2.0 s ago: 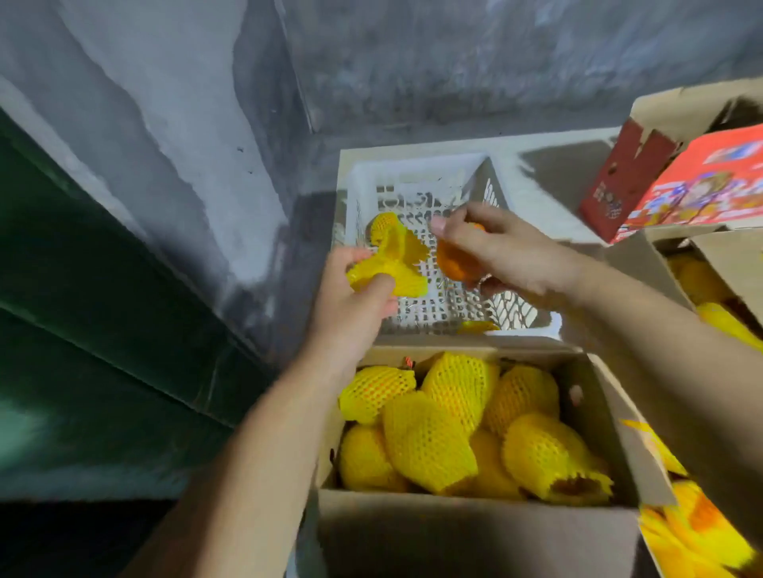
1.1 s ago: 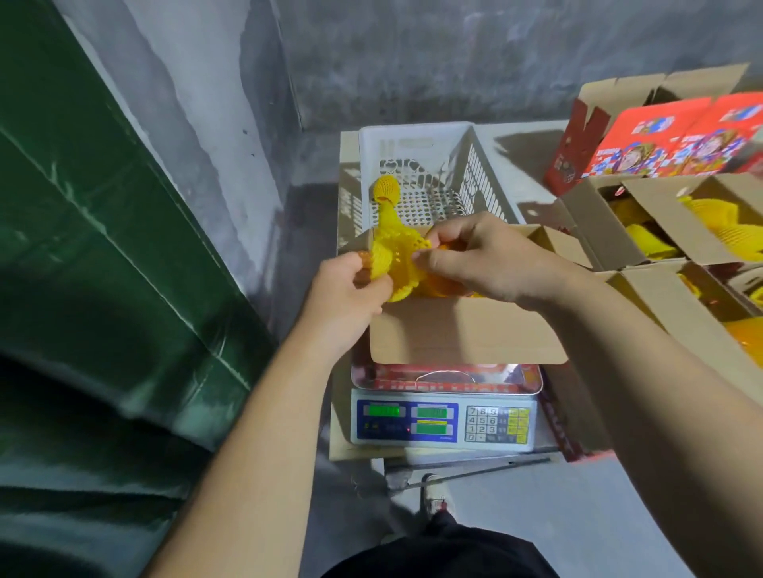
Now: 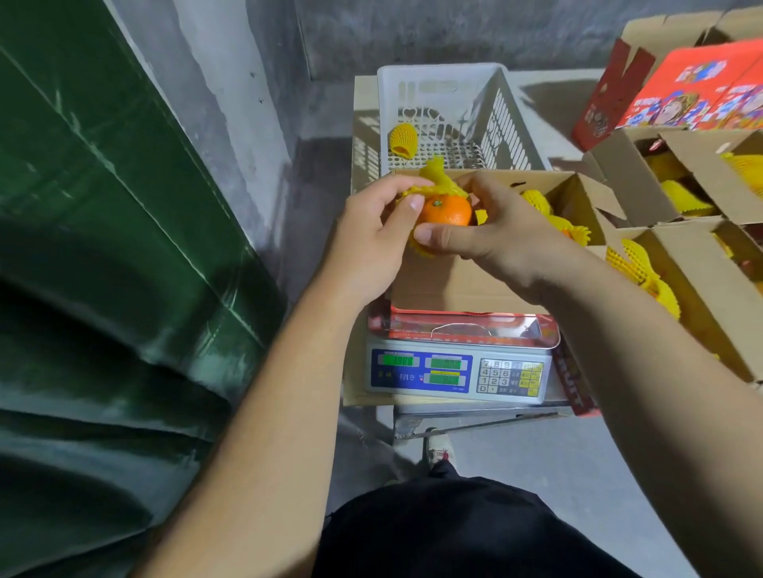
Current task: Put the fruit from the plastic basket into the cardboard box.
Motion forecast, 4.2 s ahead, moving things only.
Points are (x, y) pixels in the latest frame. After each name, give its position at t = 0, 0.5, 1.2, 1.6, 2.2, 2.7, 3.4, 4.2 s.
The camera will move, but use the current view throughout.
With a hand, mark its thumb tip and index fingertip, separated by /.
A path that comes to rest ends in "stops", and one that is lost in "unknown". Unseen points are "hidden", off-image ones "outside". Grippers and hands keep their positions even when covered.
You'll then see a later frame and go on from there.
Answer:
orange fruit: (445, 217) (448, 221) (437, 214) (427, 204) (437, 218) (501, 187) (541, 208) (541, 208)
yellow foam net sleeve: (432, 185) (442, 190) (435, 198) (423, 187) (435, 209) (499, 177) (542, 204) (542, 204)
left hand: (413, 196)/(432, 184) (422, 204)/(429, 185) (411, 201)/(416, 185) (403, 180)/(420, 191) (444, 233)/(433, 227) (457, 249)/(425, 190) (452, 253)/(455, 230) (430, 273)/(434, 252)
right hand: (416, 231)/(434, 199) (445, 187)/(435, 195) (430, 209)/(431, 181) (434, 210)/(432, 158) (441, 230)/(431, 211) (494, 209)/(541, 141) (523, 262)/(511, 222) (517, 273)/(501, 238)

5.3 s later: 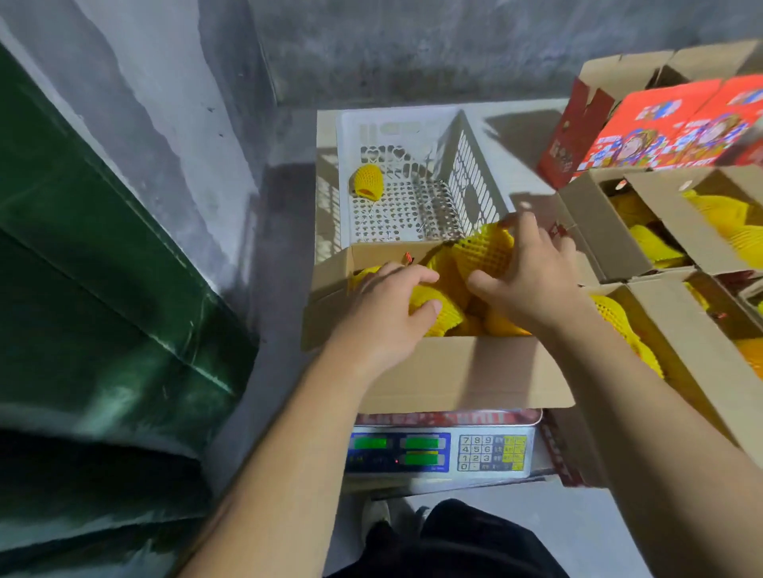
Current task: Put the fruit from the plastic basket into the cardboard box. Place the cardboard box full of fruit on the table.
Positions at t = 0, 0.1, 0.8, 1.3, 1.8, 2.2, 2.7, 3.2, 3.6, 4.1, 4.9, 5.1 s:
orange fruit: (486, 256) (492, 238) (448, 222) hidden hidden hidden hidden hidden hidden (392, 239) stops
yellow foam net sleeve: (486, 253) (491, 235) (446, 222) hidden hidden hidden hidden hidden hidden (392, 239) stops
open cardboard box of netted fruit: (451, 319) (451, 319) (451, 319) (451, 319) (451, 319) (451, 319) (451, 319) (451, 319) (451, 319) (455, 315) (464, 291) (480, 285)
left hand: (435, 301)/(435, 272) (449, 325)/(435, 282) (443, 280)/(430, 268) (405, 264)/(412, 256) (381, 310)/(388, 300) (368, 344)/(375, 326) (379, 371)/(385, 353) (411, 359)/(418, 358) (445, 360)/(446, 353) (387, 301)/(342, 260) (355, 239)/(366, 249) (373, 226)/(392, 223)
right hand: (469, 275)/(503, 239) (470, 254)/(504, 215) (443, 227)/(448, 215) (442, 195)/(444, 173) (416, 338)/(399, 288) (396, 383)/(381, 324) (395, 413)/(382, 353) (431, 396)/(409, 357) (471, 392)/(441, 350) (514, 300)/(530, 249) (589, 296)/(580, 306) (614, 286)/(598, 286)

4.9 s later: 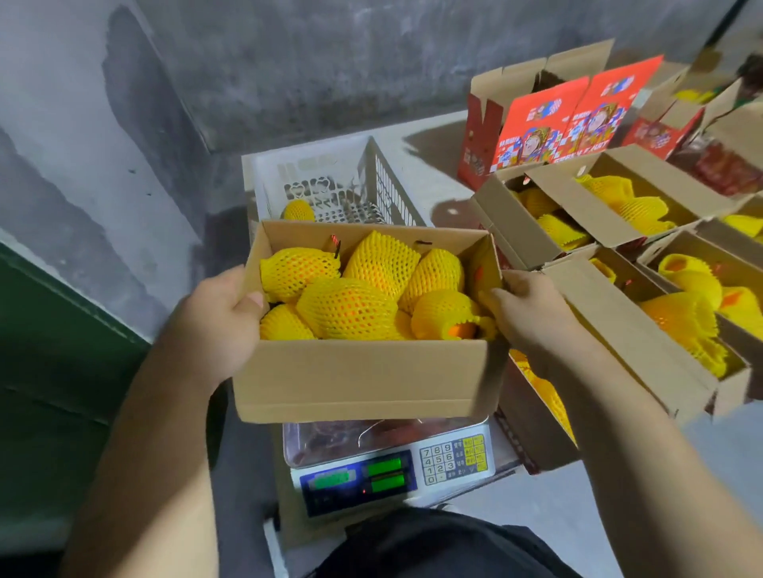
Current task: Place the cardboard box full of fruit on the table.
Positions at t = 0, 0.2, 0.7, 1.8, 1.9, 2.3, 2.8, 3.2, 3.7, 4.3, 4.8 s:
open cardboard box of netted fruit: (376, 316) (385, 308) (396, 297) (398, 284) (400, 286) (415, 299) (447, 216) (528, 145) (501, 151) (505, 205) (493, 230)
left hand: (253, 288)/(268, 295) (264, 273)/(283, 266) (265, 257)/(282, 265) (301, 225)/(287, 191) (302, 221)/(305, 196) (297, 250)/(302, 212) (363, 125)/(406, 86) (501, 49)/(528, 26) (466, 82)/(494, 58) (473, 141)/(488, 131) (498, 231)/(463, 193)
right hand: (490, 297)/(487, 307) (505, 285)/(492, 288) (516, 268)/(508, 278) (513, 306)/(502, 289) (515, 304)/(504, 286) (516, 269)/(540, 238) (576, 240)/(571, 238) (603, 219)/(611, 206) (564, 210)/(573, 200) (579, 241)/(577, 233) (565, 247)/(561, 245)

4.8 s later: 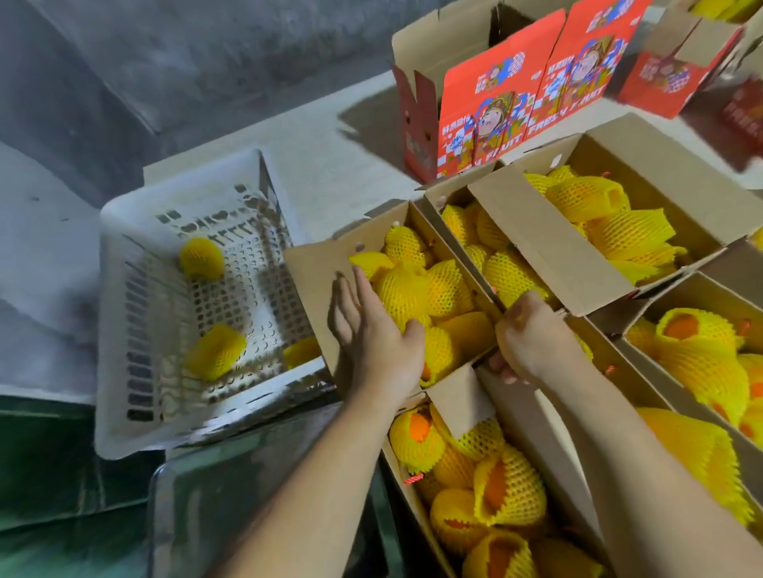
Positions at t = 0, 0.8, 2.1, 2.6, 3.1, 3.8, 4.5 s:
open cardboard box of netted fruit: (411, 304) (402, 302) (424, 286) (404, 288) (406, 285) (407, 279) (407, 292)
left hand: (412, 316)/(356, 263) (352, 314)/(331, 280) (409, 311)/(384, 318) (417, 324)/(370, 294) (427, 367)/(401, 350) (415, 353)/(401, 358) (410, 375)/(403, 351)
right hand: (512, 329)/(507, 324) (455, 264)/(459, 249) (473, 255)/(477, 250) (454, 265)/(451, 250) (447, 346)/(454, 337) (449, 340)/(464, 334) (419, 375)/(421, 346)

